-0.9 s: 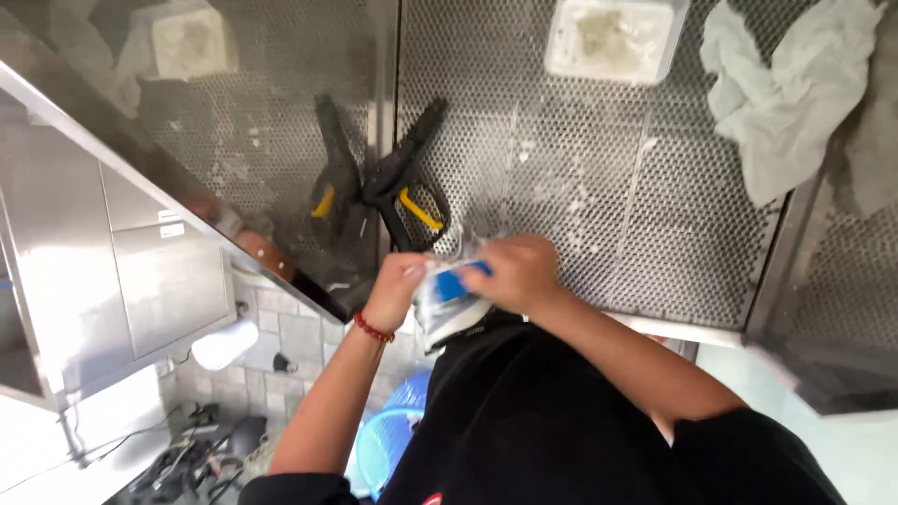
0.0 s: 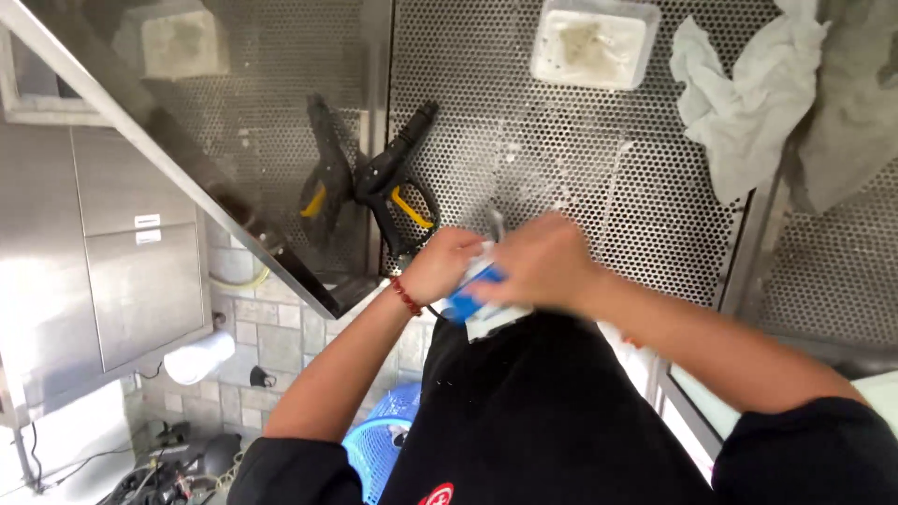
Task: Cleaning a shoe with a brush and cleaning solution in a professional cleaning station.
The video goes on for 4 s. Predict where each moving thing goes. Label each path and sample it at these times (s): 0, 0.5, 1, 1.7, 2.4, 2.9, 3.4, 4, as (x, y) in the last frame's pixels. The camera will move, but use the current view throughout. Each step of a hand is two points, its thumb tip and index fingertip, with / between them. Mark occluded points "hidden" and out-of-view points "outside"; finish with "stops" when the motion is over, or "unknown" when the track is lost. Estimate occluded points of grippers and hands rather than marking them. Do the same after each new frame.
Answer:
gray and white sneaker: (485, 288) (451, 289) (439, 279) (446, 274) (466, 263) (483, 246) (471, 227) (388, 328)
blue scrub brush: (477, 292) (493, 263) (457, 277) (432, 301) (483, 244) (555, 200) (575, 194) (555, 212)
left hand: (481, 254)/(490, 260) (423, 275)/(430, 280) (408, 274)/(411, 283) (426, 270)/(421, 278) (435, 279)/(417, 285) (484, 296)/(474, 293) (494, 290)/(479, 275) (369, 355)/(375, 333)
right hand: (482, 281)/(523, 262) (486, 259)/(520, 260) (453, 277)/(487, 271) (438, 289)/(468, 277) (482, 234)/(503, 247) (566, 189)/(562, 227) (569, 211)/(577, 210) (556, 224)/(572, 202)

